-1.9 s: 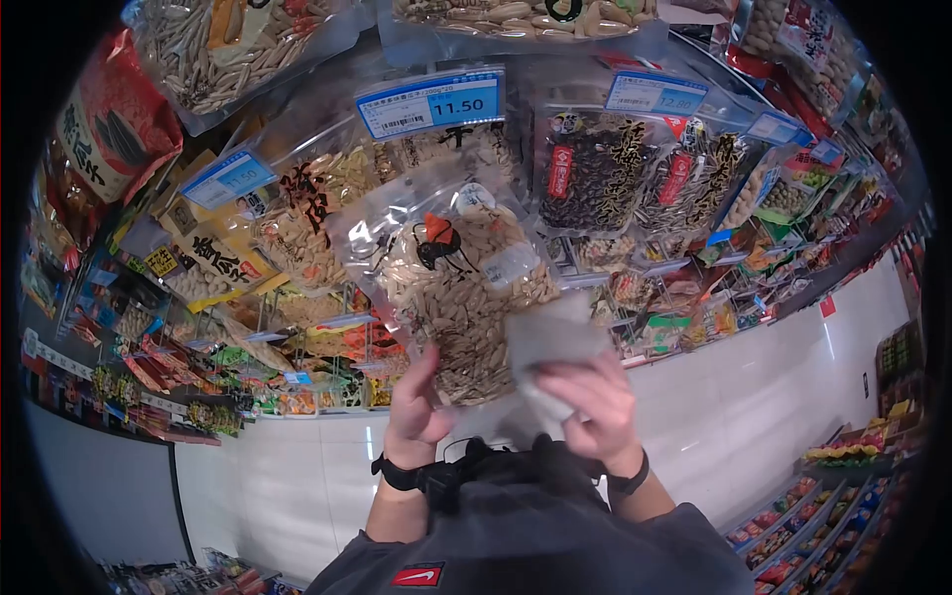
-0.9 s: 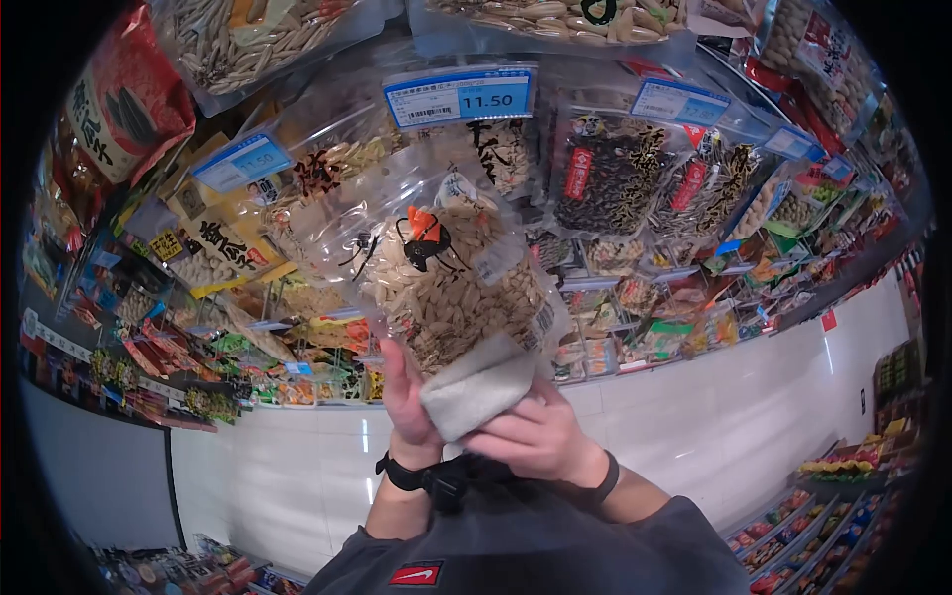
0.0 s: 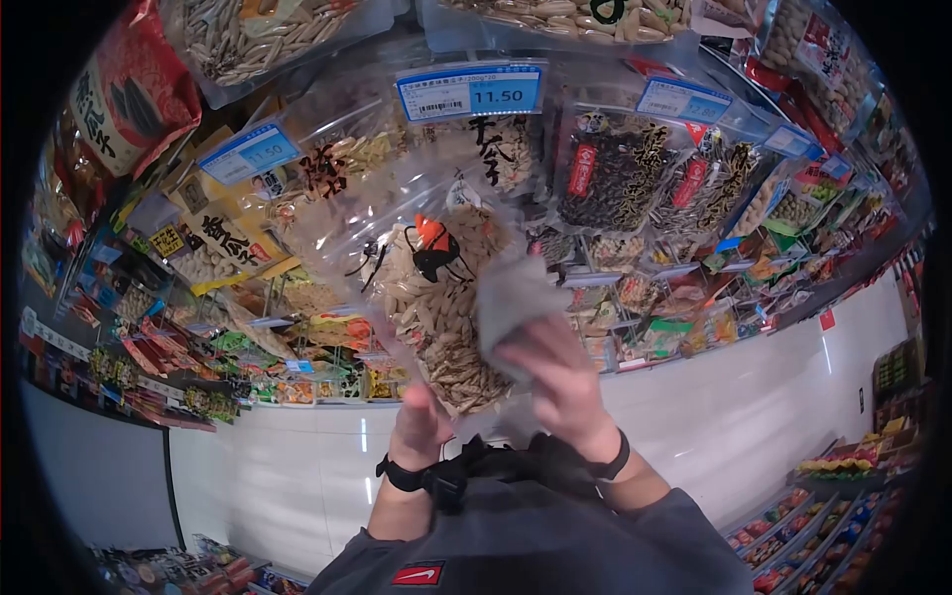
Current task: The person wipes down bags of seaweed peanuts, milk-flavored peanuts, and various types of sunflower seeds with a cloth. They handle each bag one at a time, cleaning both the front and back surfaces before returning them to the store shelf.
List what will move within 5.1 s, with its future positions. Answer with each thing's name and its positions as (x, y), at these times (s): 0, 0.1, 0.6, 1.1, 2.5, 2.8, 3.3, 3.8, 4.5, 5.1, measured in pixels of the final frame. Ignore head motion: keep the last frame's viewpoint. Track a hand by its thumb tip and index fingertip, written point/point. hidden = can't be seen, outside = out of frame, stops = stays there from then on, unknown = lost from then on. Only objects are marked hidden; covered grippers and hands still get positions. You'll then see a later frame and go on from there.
gray cleaning cloth: (519, 308) (529, 296) (466, 353) (542, 262) (588, 311) (563, 313) (578, 317) (613, 316) (669, 315) (496, 240)
clear sunflower seed bag with black lettering: (439, 290) (447, 292) (468, 282) (496, 299) (409, 293) (404, 299) (427, 291) (563, 290) (472, 272) (444, 228)
left hand: (418, 382)/(451, 324) (474, 403)/(467, 331) (497, 406)/(497, 360) (503, 420)/(507, 361) (467, 391)/(453, 326) (483, 383)/(464, 325) (500, 392)/(490, 342) (524, 385)/(478, 306) (489, 357)/(400, 295) (483, 314)/(399, 271)
right hand: (520, 391)/(494, 371) (537, 373)/(506, 345) (504, 407)/(470, 400) (557, 334)/(532, 307) (601, 342)/(619, 298) (568, 350)/(580, 312) (583, 362)/(579, 333) (579, 351)/(566, 312) (697, 318)/(708, 253) (570, 213)/(540, 158)

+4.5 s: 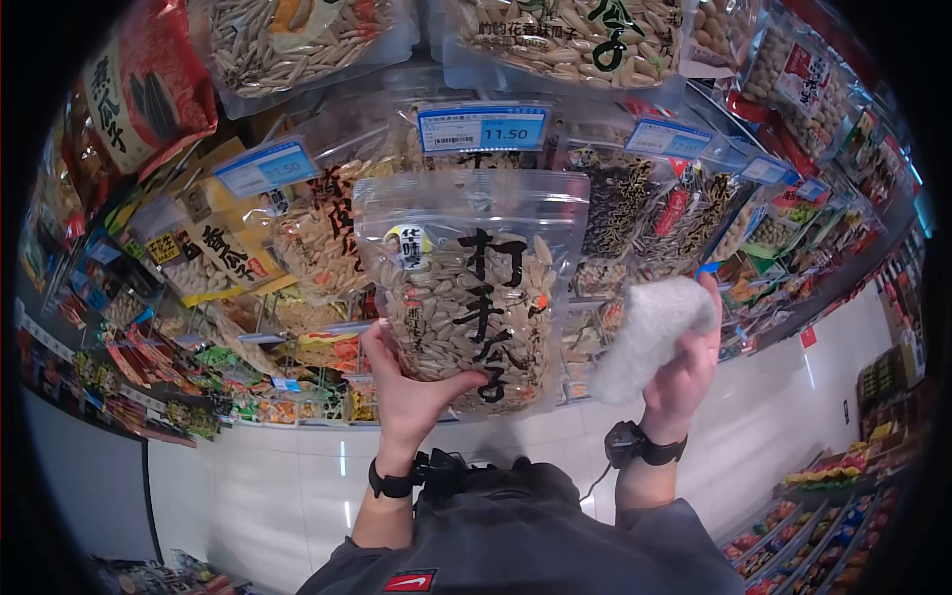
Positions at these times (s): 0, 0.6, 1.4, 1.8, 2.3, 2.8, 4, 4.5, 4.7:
gray cleaning cloth: (652, 333) (502, 264) (517, 285) (534, 314) (562, 305) (521, 376) (330, 435) (372, 425) (412, 421)
clear sunflower seed bag with black lettering: (469, 295) (443, 252) (458, 217) (479, 223) (467, 214) stops
left hand: (484, 375)/(399, 315) (478, 334)/(400, 292) (471, 302)/(399, 260) (486, 296)/(413, 252) (474, 318)/(405, 275) (519, 378)/(497, 353) (316, 448)/(311, 401) (355, 433)/(351, 387) (376, 416)/(381, 394)
right hand: (677, 334)/(687, 276) (567, 241)/(543, 193) (576, 264)/(554, 224) (560, 288)/(554, 261) (596, 306)/(591, 276) (556, 365)/(547, 324) (351, 454)/(350, 447) (398, 432)/(389, 417) (454, 420)/(433, 405)

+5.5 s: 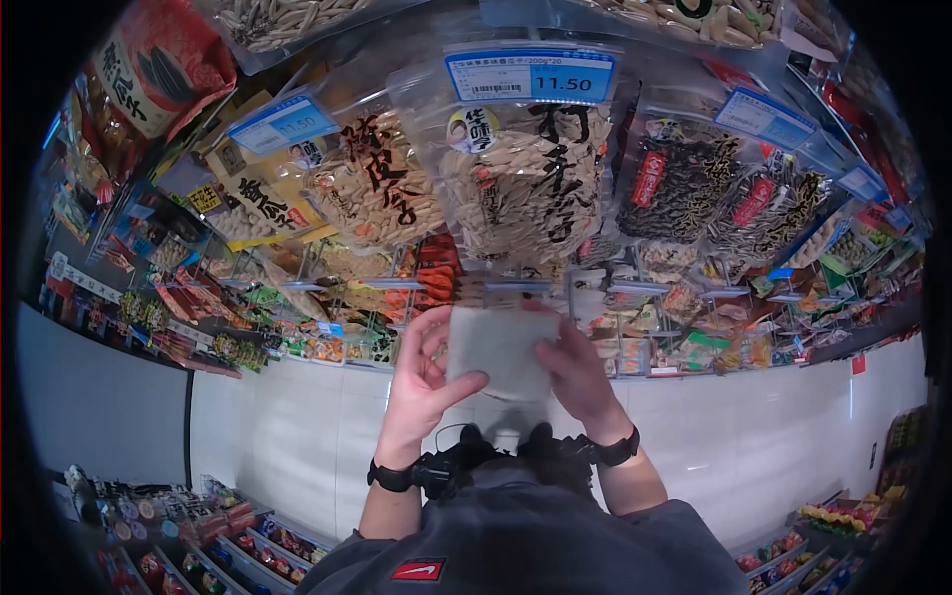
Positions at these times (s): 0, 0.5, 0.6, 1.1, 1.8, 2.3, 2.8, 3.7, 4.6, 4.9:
gray cleaning cloth: (501, 353) (427, 280) (408, 267) (410, 255) (412, 384) (405, 367) (360, 398) (384, 374) (421, 327) (365, 362)
clear tangerine-peel sunflower seed bag with red-black lettering: (372, 176) (372, 176) (372, 176) (365, 199) (326, 287) (341, 299) (320, 300) (320, 302) (329, 307) (334, 306)
left hand: (484, 383)/(448, 307) (360, 293)/(337, 255) (337, 262)/(312, 234) (344, 252)/(344, 228) (276, 356)/(324, 301) (283, 323)/(337, 288) (260, 333)/(310, 288) (269, 332)/(318, 290) (289, 341)/(323, 310) (297, 349)/(341, 322)
right hand: (531, 347)/(525, 310) (443, 290)/(445, 260) (426, 269)/(428, 235) (432, 259)/(431, 228) (432, 367)/(424, 344) (433, 406)/(407, 376) (402, 430)/(362, 412) (400, 414)/(372, 401) (431, 387)/(398, 346) (407, 405)/(360, 380)

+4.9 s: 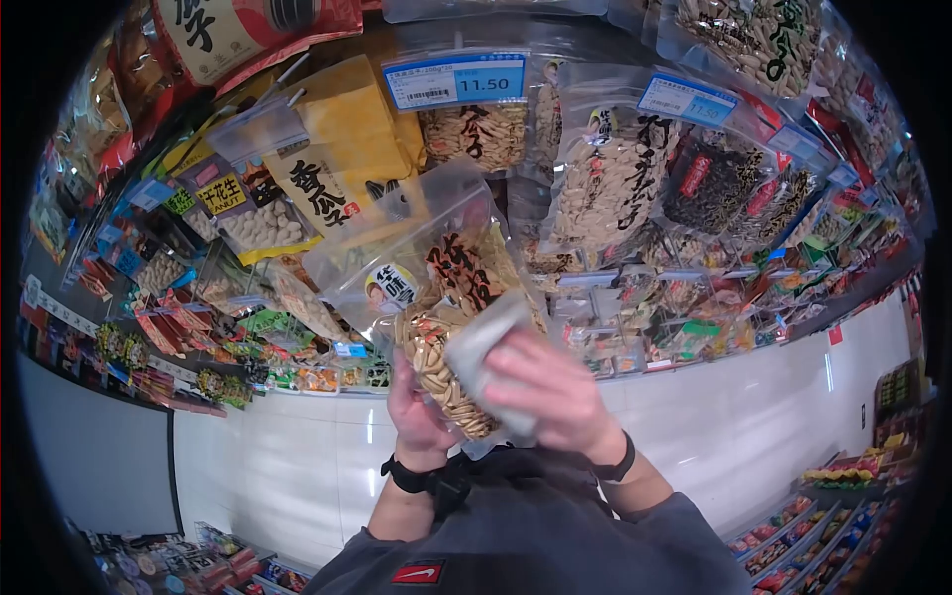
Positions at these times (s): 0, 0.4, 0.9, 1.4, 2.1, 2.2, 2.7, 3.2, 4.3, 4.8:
gray cleaning cloth: (491, 357) (504, 354) (549, 307) (480, 354) (466, 326) (524, 288) (528, 311) (522, 343) (544, 335) (476, 386)
clear tangerine-peel sunflower seed bag with red-black lettering: (446, 300) (459, 308) (478, 333) (483, 313) (488, 324) (480, 344) (464, 332) (456, 357) (420, 296) (425, 284)
left hand: (387, 358)/(444, 320) (390, 358)/(453, 323) (501, 447)/(509, 365) (501, 444)/(510, 381) (501, 446)/(508, 379) (497, 445)/(501, 374) (486, 439)/(480, 368) (464, 380)/(477, 347) (401, 349)/(438, 318) (381, 348)/(440, 312)
right hand: (536, 396)/(495, 376) (541, 398)/(497, 383) (561, 368)/(517, 335) (533, 387)/(484, 369) (521, 367)/(473, 352) (552, 340)/(514, 307) (562, 361)/(521, 324) (566, 386)/(521, 343) (541, 398)/(512, 373) (509, 430)/(474, 416)

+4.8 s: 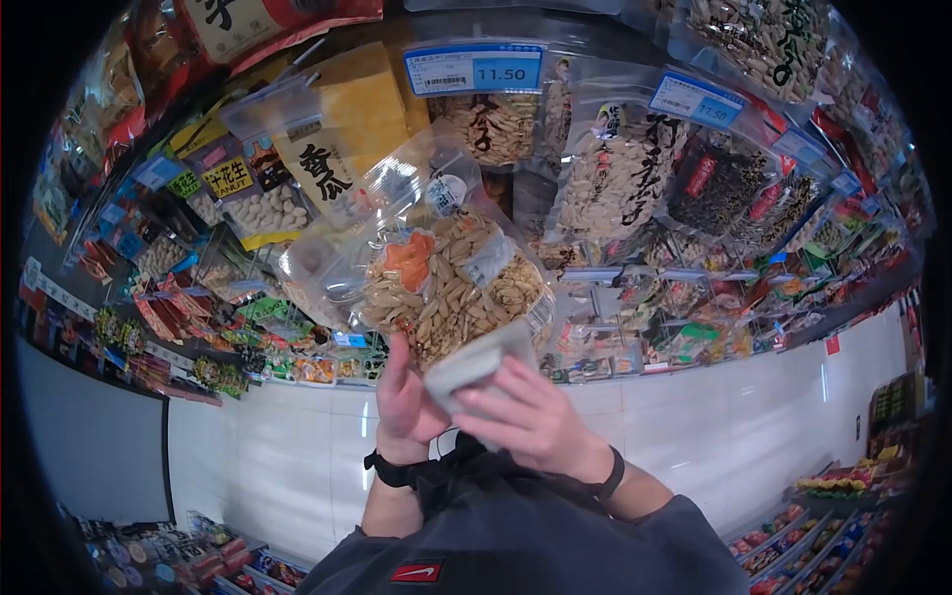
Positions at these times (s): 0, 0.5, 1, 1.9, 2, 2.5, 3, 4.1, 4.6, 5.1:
gray cleaning cloth: (479, 375) (479, 369) (546, 309) (476, 337) (475, 341) (554, 265) (471, 296) (544, 343) (593, 292) (499, 182)
clear tangerine-peel sunflower seed bag with red-black lettering: (431, 271) (445, 270) (432, 277) (474, 276) (474, 276) (490, 300) (530, 285) (470, 301) (473, 265) (459, 247)
left hand: (385, 334)/(445, 299) (385, 338)/(457, 309) (382, 341)/(459, 309) (497, 422)/(503, 376) (496, 422)/(505, 381) (506, 417)/(513, 380) (511, 429)/(518, 385) (488, 376)/(462, 310) (479, 329)/(424, 283) (487, 302)/(427, 257)
right hand: (510, 421)/(477, 404) (513, 415)/(477, 408) (535, 370)/(513, 345) (515, 394)/(472, 380) (524, 382)/(480, 367) (570, 319)/(536, 276) (517, 353)/(476, 336) (545, 368)/(529, 331) (628, 303)/(636, 247) (545, 194)/(532, 123)

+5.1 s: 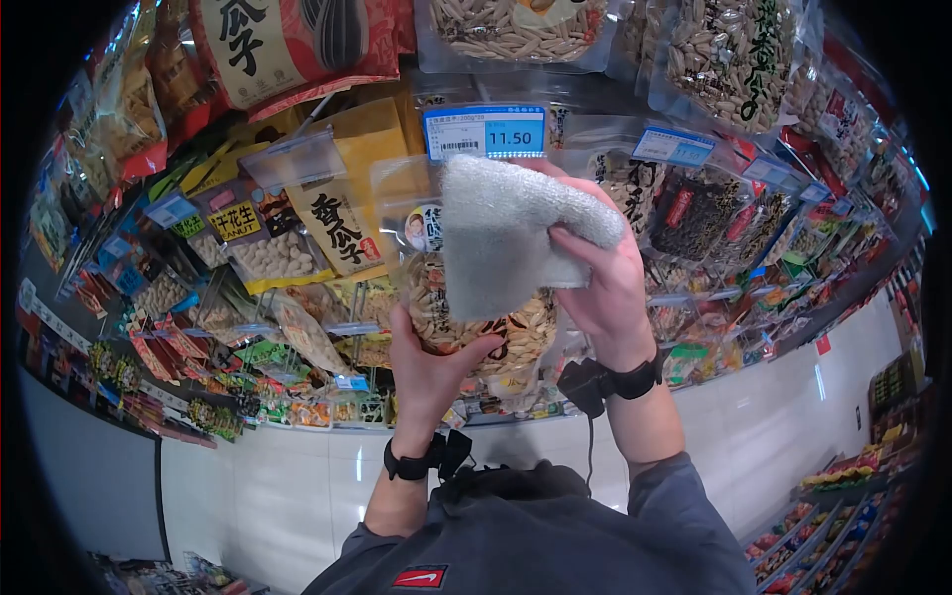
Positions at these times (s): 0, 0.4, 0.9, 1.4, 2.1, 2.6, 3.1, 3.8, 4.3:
gray cleaning cloth: (513, 235) (471, 271) (471, 257) (553, 310) (492, 322) (457, 343) (397, 316) (377, 336) (399, 390)
clear tangerine-peel sunflower seed bag with red-black lettering: (469, 290) (480, 245) (482, 217) (491, 226) (482, 215) stops
yellow sunflower seed bag: (345, 201) (345, 201) (345, 201) (345, 201) (345, 201) (345, 201) (350, 202) (320, 227) (315, 267)
left hand: (495, 339)/(438, 300) (500, 320)/(435, 268) (495, 296)/(437, 246) (489, 295)/(441, 247) (449, 289)/(420, 247) (391, 290)/(364, 275) (354, 269)/(318, 244) (300, 297)/(313, 265) (265, 330)/(316, 304)
right hand: (551, 243)/(540, 184) (522, 263)/(484, 247) (524, 257)/(485, 231) (573, 290)/(570, 264) (520, 327)/(516, 300) (481, 339)/(460, 315) (421, 306)/(404, 281) (400, 322)/(389, 300) (423, 374)/(405, 349)

